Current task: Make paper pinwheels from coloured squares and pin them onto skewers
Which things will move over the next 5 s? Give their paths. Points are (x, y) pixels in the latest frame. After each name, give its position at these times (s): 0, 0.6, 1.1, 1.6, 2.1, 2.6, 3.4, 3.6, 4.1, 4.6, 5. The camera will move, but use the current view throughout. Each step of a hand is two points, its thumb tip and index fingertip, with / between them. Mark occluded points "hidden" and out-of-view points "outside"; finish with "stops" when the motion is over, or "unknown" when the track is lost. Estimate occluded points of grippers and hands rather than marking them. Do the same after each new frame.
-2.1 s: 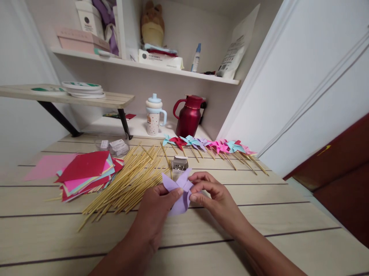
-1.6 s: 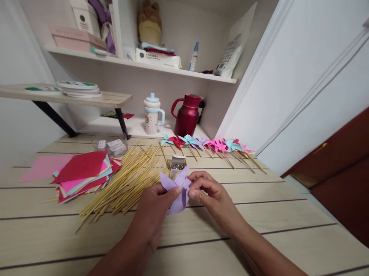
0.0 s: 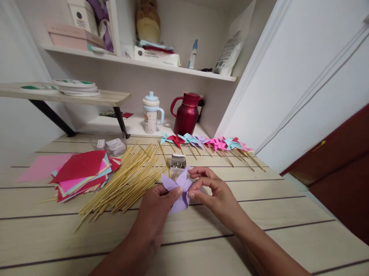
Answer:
purple paper pinwheel: (180, 189) (182, 190) (171, 179) (175, 183) (178, 185) (174, 183) (185, 193) (186, 194) (190, 187) (187, 189) (186, 189)
left hand: (185, 187)/(185, 189) (188, 190)/(187, 190) (175, 178)/(173, 178) (180, 182)/(180, 187) (182, 185)/(183, 185) (177, 182)/(177, 182) (187, 192)/(187, 191) (187, 193)/(188, 191) (193, 192)/(190, 178) (189, 187)/(191, 186) (189, 188)/(189, 192)
right hand: (188, 191)/(191, 195) (191, 191)/(194, 196) (196, 184)/(191, 173) (191, 195)/(184, 199) (187, 192)/(188, 200) (190, 190)/(186, 182) (189, 194)/(195, 199) (188, 194)/(197, 198) (193, 186)/(200, 192) (191, 188)/(198, 193) (190, 189)/(196, 194)

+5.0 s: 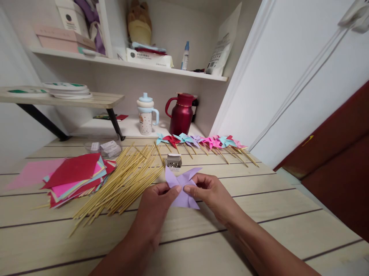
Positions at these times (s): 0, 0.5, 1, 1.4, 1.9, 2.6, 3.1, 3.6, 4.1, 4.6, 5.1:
purple paper pinwheel: (182, 188) (171, 182) (175, 184) (176, 185) (178, 186) (175, 183) (177, 181) (180, 183) stops
left hand: (183, 186)/(184, 190) (172, 180)/(174, 178) (177, 184)/(180, 183) (179, 184)/(181, 184) (180, 186)/(182, 189) (178, 184)/(180, 186) (179, 184)/(178, 193) (182, 185)/(178, 196) (184, 182)/(183, 191) (186, 186)/(184, 184) (185, 186)/(184, 184)
right hand: (185, 187)/(191, 192) (195, 182)/(192, 177) (183, 192)/(182, 193) (183, 189)/(185, 192) (185, 191)/(188, 195) (184, 188)/(187, 189) (182, 192)/(181, 181) (184, 188)/(187, 192) stops

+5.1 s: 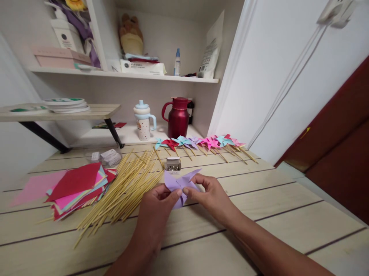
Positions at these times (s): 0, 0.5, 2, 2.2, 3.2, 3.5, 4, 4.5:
purple paper pinwheel: (181, 187) (180, 187) (166, 181) (167, 181) (164, 180) (162, 180) (167, 181) (171, 184)
left hand: (185, 188)/(183, 186) (183, 188)/(182, 185) (172, 180)/(174, 179) (174, 182)/(175, 178) (167, 181)/(169, 184) (167, 181)/(169, 183) (169, 181)/(172, 182) (174, 185)/(175, 190)
right hand: (185, 189)/(185, 192) (182, 190)/(186, 193) (186, 183)/(183, 182) (183, 184)/(179, 184) (173, 200)/(183, 191) (174, 198)/(181, 184) (181, 190)/(181, 189) (179, 187)/(179, 191)

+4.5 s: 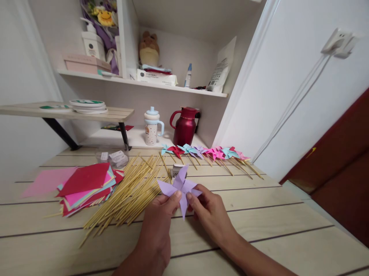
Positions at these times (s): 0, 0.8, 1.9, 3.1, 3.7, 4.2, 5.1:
purple paper pinwheel: (180, 190) (175, 187) (183, 196) (192, 196) (192, 197) (191, 197) (182, 193)
left hand: (184, 192)/(184, 197) (179, 187)/(179, 187) (186, 194)/(186, 195) (192, 194)/(194, 198) (193, 195)/(191, 204) (192, 195)/(193, 200) (183, 189)/(184, 191)
right hand: (188, 195)/(186, 199) (204, 185)/(198, 182) (197, 192)/(197, 194) (196, 195)/(204, 199) (194, 196)/(203, 200) (195, 193)/(200, 199) (195, 203)/(191, 199)

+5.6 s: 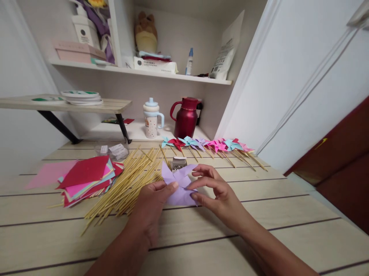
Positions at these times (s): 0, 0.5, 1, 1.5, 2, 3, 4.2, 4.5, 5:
purple paper pinwheel: (179, 185) (183, 186) (180, 183) (184, 186) (185, 187) (181, 182) (190, 188) (193, 184) (193, 184)
left hand: (181, 182)/(183, 183) (186, 186)/(185, 194) (184, 183)/(185, 188) (186, 186)/(186, 194) (188, 187)/(187, 195) (183, 182)/(183, 187) (192, 186)/(190, 195) (183, 176)/(187, 180) (191, 185)/(186, 181)
right hand: (192, 195)/(189, 190) (189, 194)/(192, 197) (188, 196)/(187, 194) (187, 191)/(192, 198) (189, 193)/(194, 200) (202, 172)/(195, 169) (191, 191)/(199, 197) (195, 185)/(201, 192) (194, 187)/(200, 192)

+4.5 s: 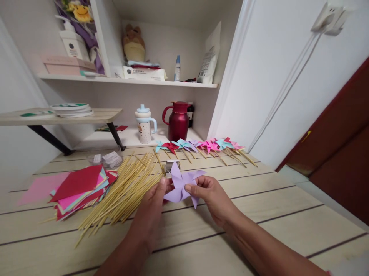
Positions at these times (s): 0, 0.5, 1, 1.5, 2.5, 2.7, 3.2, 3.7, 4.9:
purple paper pinwheel: (183, 186) (183, 186) (180, 190) (180, 191) (175, 188) (165, 182) (161, 176) (144, 195) (130, 164)
left hand: (173, 179)/(178, 182) (181, 187)/(178, 183) (181, 190)/(181, 190) (181, 191)/(180, 195) (175, 188)/(177, 189) (168, 183)/(168, 184) (161, 180)/(158, 177) (149, 180)/(146, 189) (135, 164)/(132, 166)
right hand: (185, 187)/(192, 192) (184, 188)/(191, 193) (181, 193)/(190, 198) (182, 193)/(188, 198) (182, 187)/(185, 196) (185, 179)/(178, 186) (195, 171)/(184, 177) (196, 171)/(184, 179) (184, 181)/(182, 184)

